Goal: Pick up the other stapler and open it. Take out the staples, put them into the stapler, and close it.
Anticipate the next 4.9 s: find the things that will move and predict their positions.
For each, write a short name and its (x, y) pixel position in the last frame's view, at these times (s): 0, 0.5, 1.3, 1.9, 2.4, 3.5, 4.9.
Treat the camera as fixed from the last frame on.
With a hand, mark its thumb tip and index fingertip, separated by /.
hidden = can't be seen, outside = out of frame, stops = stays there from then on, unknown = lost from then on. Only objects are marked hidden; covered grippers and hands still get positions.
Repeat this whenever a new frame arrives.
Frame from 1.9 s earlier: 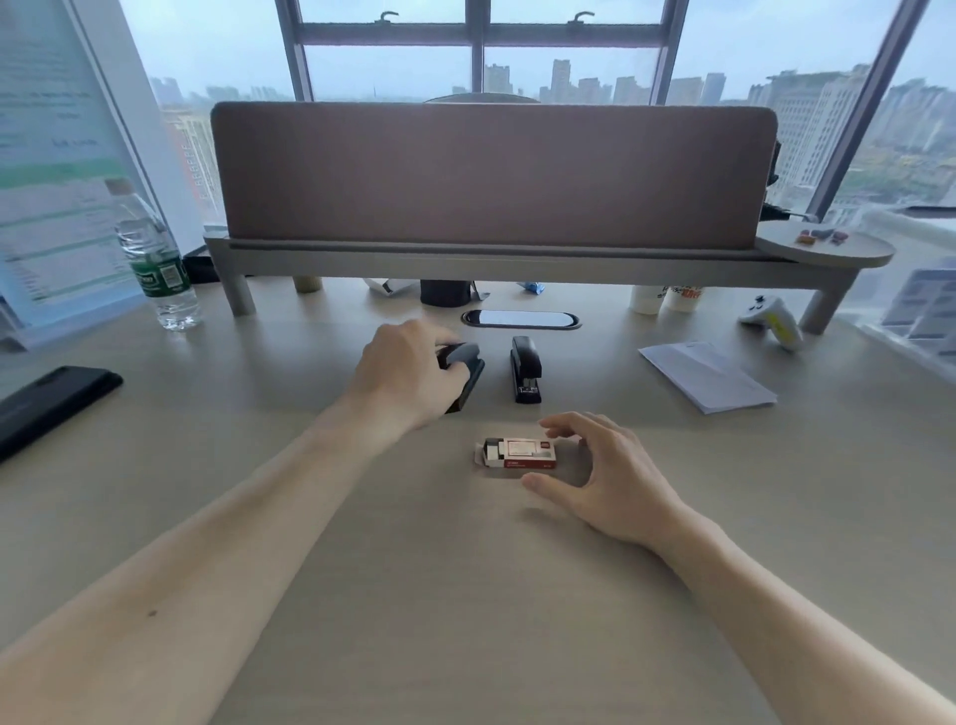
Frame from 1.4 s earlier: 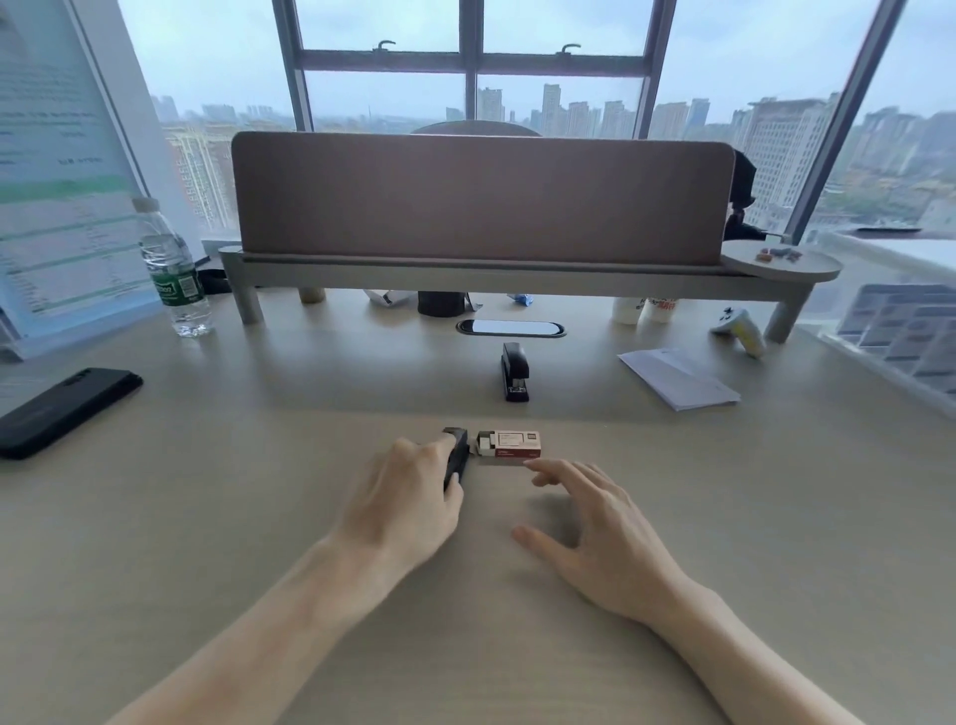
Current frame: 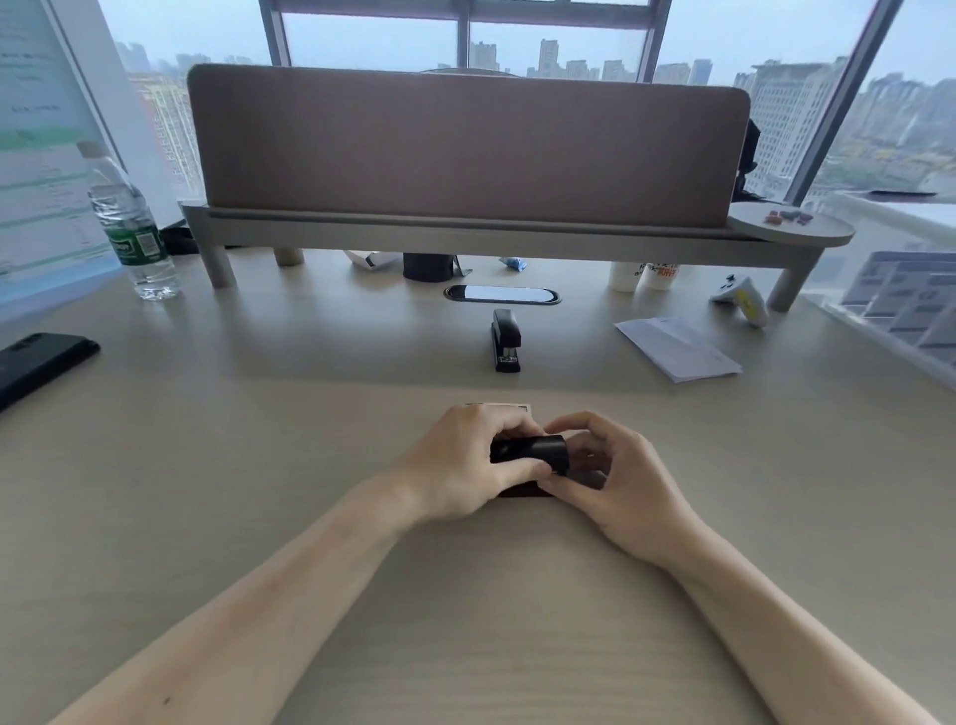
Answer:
black stapler: (515, 465) (510, 465) (471, 470) (460, 474) (454, 471) (471, 472) (474, 470)
left hand: (547, 465)/(539, 446) (521, 436)/(529, 416) (390, 425)/(402, 403) (360, 478)/(363, 449) (396, 485)/(386, 436) (459, 413)/(454, 407) (464, 414)/(462, 421)
right hand: (541, 478)/(548, 439) (538, 482)/(550, 455) (537, 482)/(541, 458) (539, 484)/(542, 459) (547, 438)/(541, 431) (532, 476)/(541, 463) (537, 474)/(539, 466)

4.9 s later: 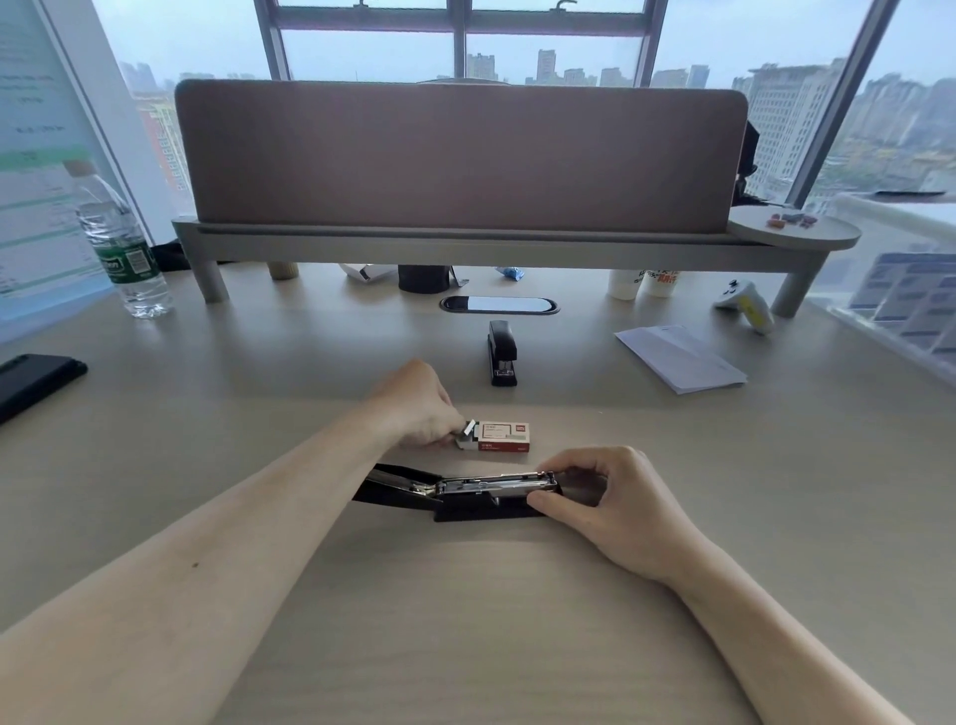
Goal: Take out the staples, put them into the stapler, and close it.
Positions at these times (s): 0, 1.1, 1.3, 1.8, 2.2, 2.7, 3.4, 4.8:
black stapler: (466, 495) (466, 495) (468, 495) (462, 495) (474, 499) (474, 499) (474, 499) (487, 505)
strip of staples: hidden hidden hidden (468, 383) (504, 417) (511, 428) (522, 444) (515, 477)
left hand: (458, 432)/(456, 439) (462, 427)/(459, 437) (461, 422)/(459, 436) (458, 382)/(454, 384) (496, 408)/(494, 409) (515, 432)/(513, 425) (515, 450)/(512, 442) (498, 474)/(510, 471)
right hand: (533, 497)/(536, 488) (531, 496)/(537, 490) (532, 497)/(536, 489) (528, 490)/(535, 488) (559, 420)/(541, 449) (527, 416)/(525, 439) (529, 451)/(536, 438) (546, 495)/(547, 482)

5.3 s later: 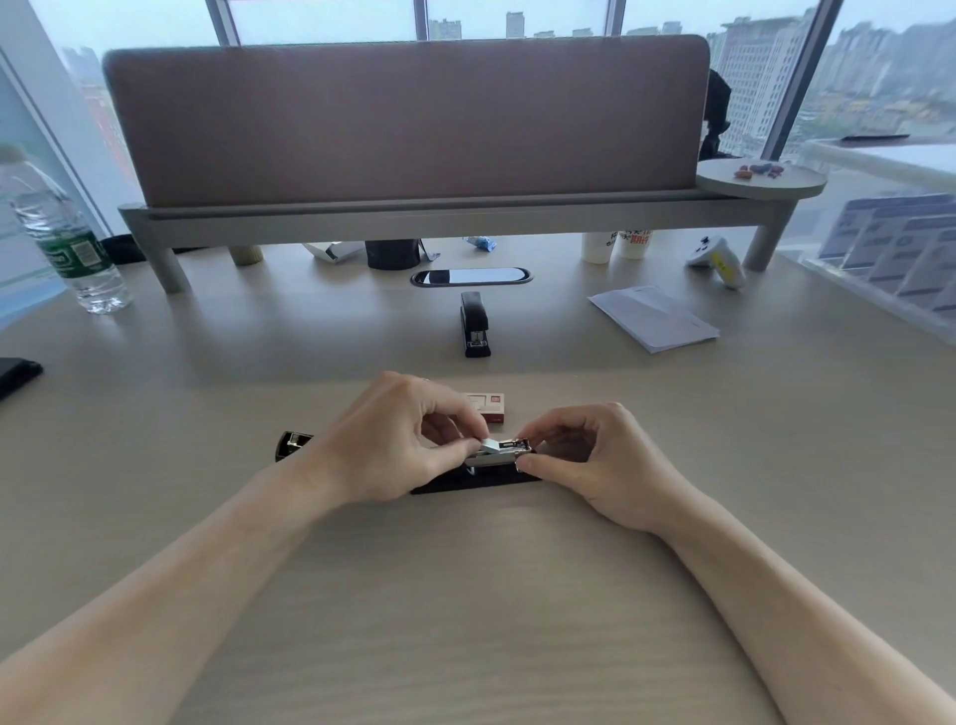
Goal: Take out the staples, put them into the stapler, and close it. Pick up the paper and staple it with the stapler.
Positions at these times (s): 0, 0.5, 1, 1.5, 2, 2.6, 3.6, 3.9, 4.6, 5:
black stapler: (462, 475) (483, 471) (462, 469) (449, 461) (481, 445) (468, 449) (481, 437) (478, 438) stops
small white sheet of paper: (653, 318) (653, 318) (653, 318) (653, 318) (653, 318) (653, 318) (653, 318) (639, 312) (634, 314) (623, 270)
left hand: (472, 445)/(485, 441) (483, 463)/(473, 449) (447, 464)/(433, 426) (416, 436)/(406, 408) (488, 456)/(502, 420) (465, 469)/(474, 420) (511, 453)/(512, 402) (507, 452)/(512, 406) (504, 452)/(507, 407) (492, 410)/(489, 403)
right hand: (521, 460)/(521, 447) (519, 461)/(519, 447) (521, 464)/(522, 450) (518, 468)/(523, 456) (517, 460)/(516, 447) (520, 411)/(527, 448) (657, 308)/(671, 302) (635, 337)/(668, 331) (669, 321)/(680, 346) (694, 287)/(666, 266)

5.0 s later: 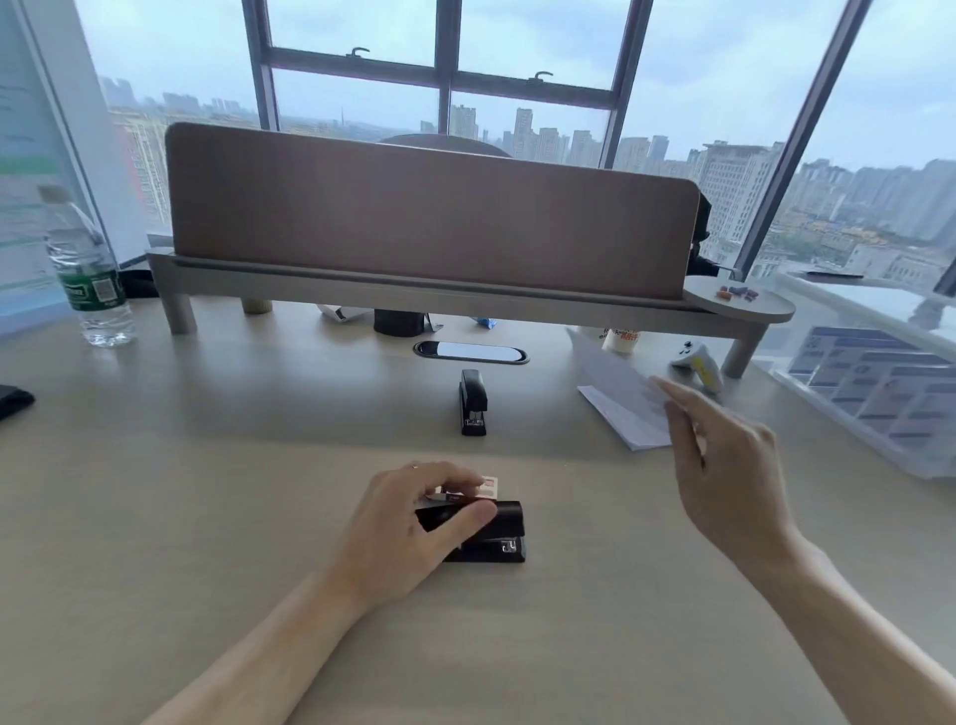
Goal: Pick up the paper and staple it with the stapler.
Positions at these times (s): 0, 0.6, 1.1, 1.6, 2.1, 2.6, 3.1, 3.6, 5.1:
black stapler: (472, 532) (470, 551) (476, 537) (477, 547) (493, 563) (487, 557) (487, 562) (484, 565) (489, 571)
small white sheet of paper: (621, 383) (568, 554) (599, 600) (586, 601) (566, 620) stops
left hand: (493, 503)/(489, 493) (527, 472)/(541, 488) (489, 550)/(497, 504) (492, 555)/(496, 511) (523, 512)/(523, 488) (538, 459)/(534, 453) (540, 467)/(536, 455) (547, 472)/(542, 461) (545, 475)/(547, 452)
right hand: (683, 405)/(659, 383) (603, 509)/(585, 497) (616, 556)/(612, 598) (617, 553)/(608, 583) (603, 562)/(618, 593) (603, 562)/(612, 599) (604, 570)/(595, 598) (601, 572)/(604, 604) (603, 571)/(603, 604)

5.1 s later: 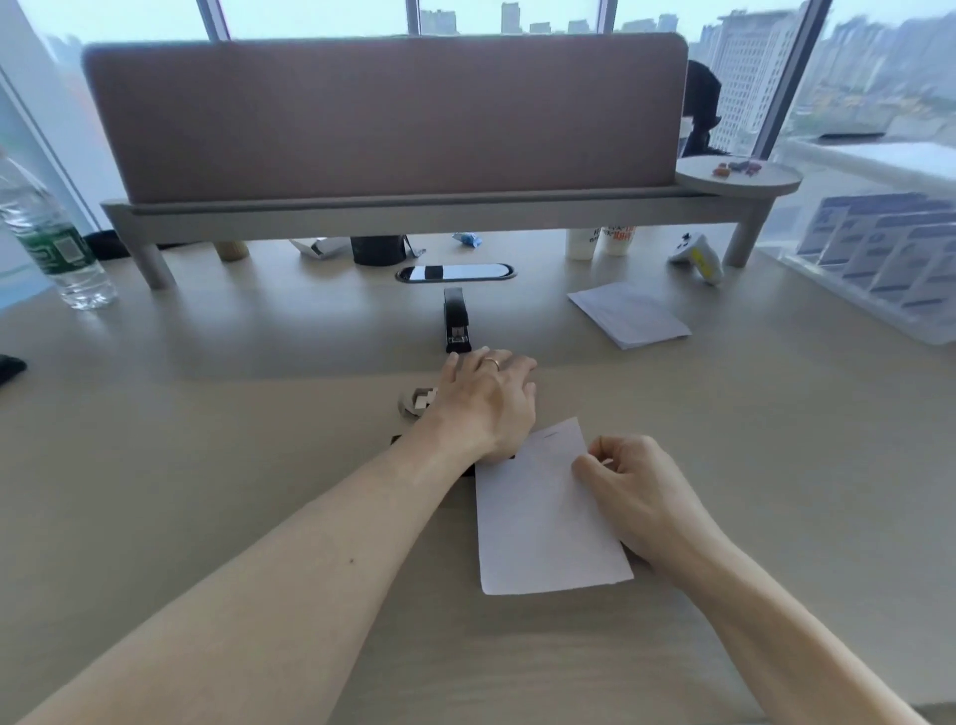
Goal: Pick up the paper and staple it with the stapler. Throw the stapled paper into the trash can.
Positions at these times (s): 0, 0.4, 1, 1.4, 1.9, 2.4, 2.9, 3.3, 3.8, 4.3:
black stapler: (466, 468) (461, 442) stops
small white sheet of paper: (545, 511) (546, 507) (592, 379) (483, 426) (454, 407) (443, 376) (455, 331) (440, 326) (435, 327) (438, 348)
left hand: (527, 378)/(530, 358) (501, 312)/(515, 330) (471, 309)/(472, 318) (463, 384)/(470, 401) (432, 395)/(418, 401) (378, 395)/(417, 369) (412, 372)/(430, 353) (486, 357)/(478, 344) (499, 362)/(480, 340) (469, 354)/(465, 333)
right hand: (586, 460)/(588, 490) (589, 464)/(586, 493) (645, 343)/(640, 382) (546, 352)/(549, 337) (516, 371)/(517, 375) (531, 362)/(518, 351) (522, 359)/(526, 334) (512, 361)/(522, 321) (503, 367)/(532, 319) (511, 362)/(530, 326)

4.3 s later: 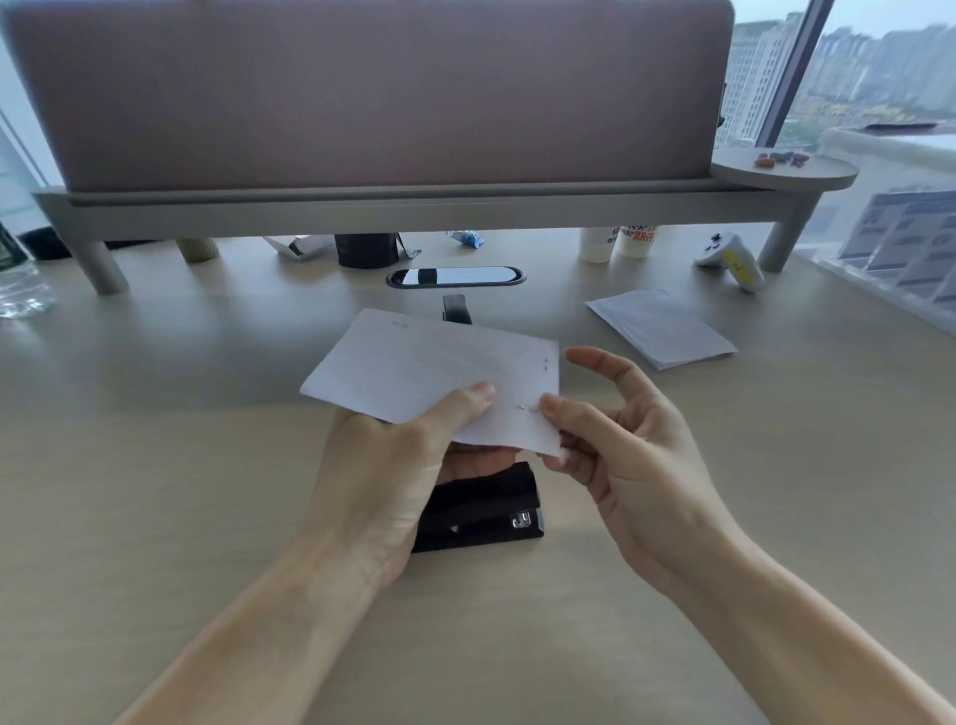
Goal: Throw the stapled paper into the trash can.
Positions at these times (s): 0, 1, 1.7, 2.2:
small white sheet of paper: (441, 380) (681, 415) hidden outside
left hand: (483, 389)/(478, 360) (588, 347)/(628, 383) unknown
right hand: (539, 400)/(563, 349) (806, 380)/(814, 357) unknown

